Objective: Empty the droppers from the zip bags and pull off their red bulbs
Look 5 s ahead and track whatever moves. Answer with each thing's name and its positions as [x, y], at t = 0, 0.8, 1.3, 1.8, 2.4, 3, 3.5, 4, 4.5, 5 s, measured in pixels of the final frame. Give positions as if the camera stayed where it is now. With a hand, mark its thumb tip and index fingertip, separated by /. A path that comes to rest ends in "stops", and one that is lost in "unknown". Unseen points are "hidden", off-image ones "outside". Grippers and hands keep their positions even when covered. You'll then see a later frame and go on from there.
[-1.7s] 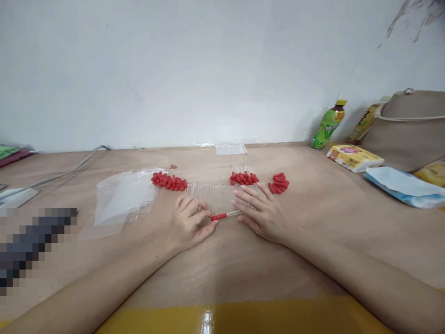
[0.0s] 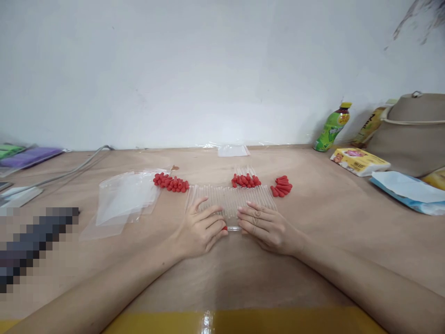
red dropper bulb: [225, 228] [188, 185] [185, 183] hidden hidden hidden hidden hidden hidden hidden
clear dropper tube: [236, 228] [272, 186] [270, 197] hidden hidden hidden hidden hidden hidden hidden
red dropper bulb: hidden hidden hidden hidden hidden [230, 180] [212, 189] [218, 219] [226, 217] [228, 221]
clear dropper tube: hidden hidden hidden hidden hidden hidden [224, 183] [232, 218] [232, 216] [233, 221]
left hand: [226, 228]/[226, 228] [185, 189]/[192, 181] [186, 185]/[184, 185] [192, 185]/[187, 182] [234, 179]/[228, 181] [229, 179]/[223, 184] [209, 193]/[209, 192] [213, 222]/[214, 221] [228, 220]/[232, 214] [228, 224]/[233, 220]
right hand: [247, 231]/[238, 227] [279, 192]/[273, 187] [278, 196]/[271, 191] [276, 195]/[269, 194] [273, 193]/[269, 194] [272, 194]/[269, 194] [267, 197]/[264, 190] [239, 221]/[232, 211] [240, 221]/[229, 213] [242, 224]/[230, 219]

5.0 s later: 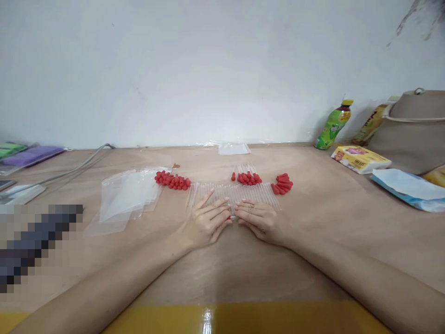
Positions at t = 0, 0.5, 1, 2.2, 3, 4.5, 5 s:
red dropper bulb: [229, 218] [226, 222] [184, 177] [164, 172] hidden hidden hidden
clear dropper tube: [234, 218] [235, 222] [273, 178] hidden hidden hidden hidden
red dropper bulb: [233, 176] [233, 176] [233, 176] [233, 176] [230, 172] [223, 217] [225, 221]
clear dropper tube: [233, 169] [233, 169] [233, 169] [233, 169] [232, 166] [230, 217] [231, 220]
left hand: [229, 220]/[234, 217] [224, 222]/[229, 220] [184, 180]/[187, 176] [175, 168]/[174, 169] [233, 171]/[226, 177] [226, 220]/[231, 213] [227, 223]/[228, 221]
right hand: [243, 221]/[231, 216] [252, 222]/[238, 216] [278, 187]/[274, 181] [264, 196]/[265, 191] [262, 204]/[259, 204] [240, 221]/[228, 212] [241, 223]/[232, 218]

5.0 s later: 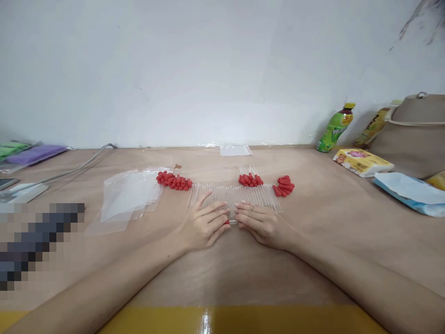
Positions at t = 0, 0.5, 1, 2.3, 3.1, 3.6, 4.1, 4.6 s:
red dropper bulb: [227, 223] [226, 225] [211, 207] [185, 177] hidden hidden hidden hidden
clear dropper tube: [233, 222] [234, 224] [258, 196] hidden hidden hidden hidden hidden
red dropper bulb: hidden hidden hidden hidden [241, 179] [244, 176] [217, 201] [225, 218]
clear dropper tube: hidden hidden hidden hidden hidden hidden [236, 195] [239, 219]
left hand: [229, 224]/[230, 222] [227, 227]/[228, 224] [210, 210]/[214, 207] [190, 178]/[187, 178] [237, 181]/[232, 178] [249, 173]/[242, 179] [212, 202]/[215, 202] [218, 220]/[223, 215]
right hand: [243, 225]/[234, 219] [248, 225]/[236, 221] [264, 200]/[256, 192] [261, 202]/[261, 197] [262, 201]/[262, 197] [262, 201]/[261, 199] [258, 209]/[257, 190] [245, 223]/[240, 213]

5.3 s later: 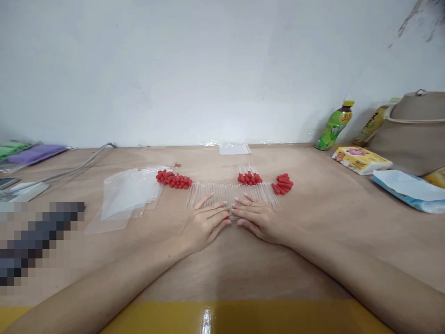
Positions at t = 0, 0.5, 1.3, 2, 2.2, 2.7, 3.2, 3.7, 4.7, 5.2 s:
red dropper bulb: [228, 218] [227, 223] [224, 224] [182, 172] [158, 161] [161, 166] [163, 170] hidden hidden hidden
clear dropper tube: [234, 218] [234, 223] [235, 224] [261, 189] [258, 195] hidden hidden hidden hidden hidden
red dropper bulb: hidden hidden hidden hidden hidden hidden hidden [241, 176] [214, 211] [224, 216]
left hand: [229, 221]/[232, 216] [229, 223]/[231, 223] [224, 225]/[228, 225] [181, 177]/[184, 171] [159, 164]/[156, 159] [162, 166]/[158, 167] [160, 157]/[159, 162] [245, 180]/[236, 182] [209, 214]/[207, 214] [226, 217]/[228, 215]
right hand: [240, 223]/[231, 213] [241, 227]/[233, 219] [250, 226]/[238, 222] [265, 192]/[259, 189] [259, 196]/[256, 192] [251, 204]/[252, 195] [254, 203]/[253, 192] [263, 199]/[262, 199] [241, 215]/[236, 200] [235, 219]/[228, 214]

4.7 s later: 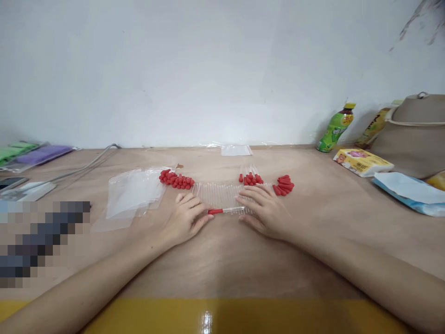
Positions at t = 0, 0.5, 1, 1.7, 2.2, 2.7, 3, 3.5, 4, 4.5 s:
red dropper bulb: [216, 212] [226, 216] [226, 217] [227, 222] [225, 225] [195, 185] [179, 179] [181, 188] hidden hidden
clear dropper tube: [233, 211] [232, 216] [231, 217] [233, 222] [233, 225] [258, 186] [259, 194] hidden hidden hidden
left hand: [211, 214]/[209, 214] [228, 217]/[229, 215] [228, 219]/[229, 216] [227, 222]/[227, 223] [222, 223]/[225, 225] [195, 188]/[201, 182] [185, 177]/[185, 170] [186, 189]/[185, 188] [200, 189]/[200, 188] [242, 179]/[235, 181]
right hand: [242, 216]/[237, 201] [236, 220]/[230, 214] [239, 220]/[227, 216] [244, 224]/[235, 220] [255, 227]/[238, 221] [265, 192]/[258, 187] [261, 193]/[256, 193] [248, 202]/[255, 199] [251, 207]/[254, 207] [252, 210]/[257, 215]

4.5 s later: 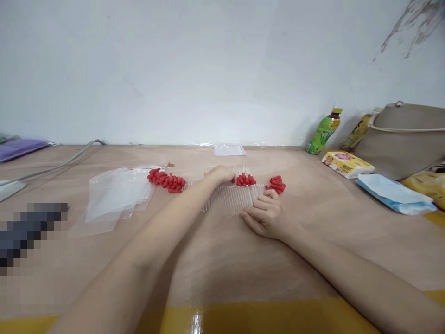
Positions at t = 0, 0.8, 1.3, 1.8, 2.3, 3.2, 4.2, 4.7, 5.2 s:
red dropper bulb: [234, 180] [210, 214] [217, 216] [219, 219] [219, 225] [190, 200] [171, 192] stops
clear dropper tube: [235, 172] [224, 214] [227, 216] [225, 219] [225, 225] [234, 202] [240, 196] hidden hidden
left hand: [234, 179]/[228, 182] [204, 213]/[202, 218] [213, 219]/[213, 217] [219, 222]/[222, 218] [220, 226]/[219, 227] [192, 202]/[193, 203] [161, 188]/[164, 189] [166, 190]/[170, 187] [232, 180]/[229, 181]
right hand: [244, 212]/[249, 216] [235, 223]/[228, 203] [234, 217]/[227, 213] [230, 222]/[224, 213] [232, 227]/[225, 221] [246, 206]/[239, 200] [237, 206]/[241, 197] [240, 207]/[242, 201] [241, 210]/[245, 214]

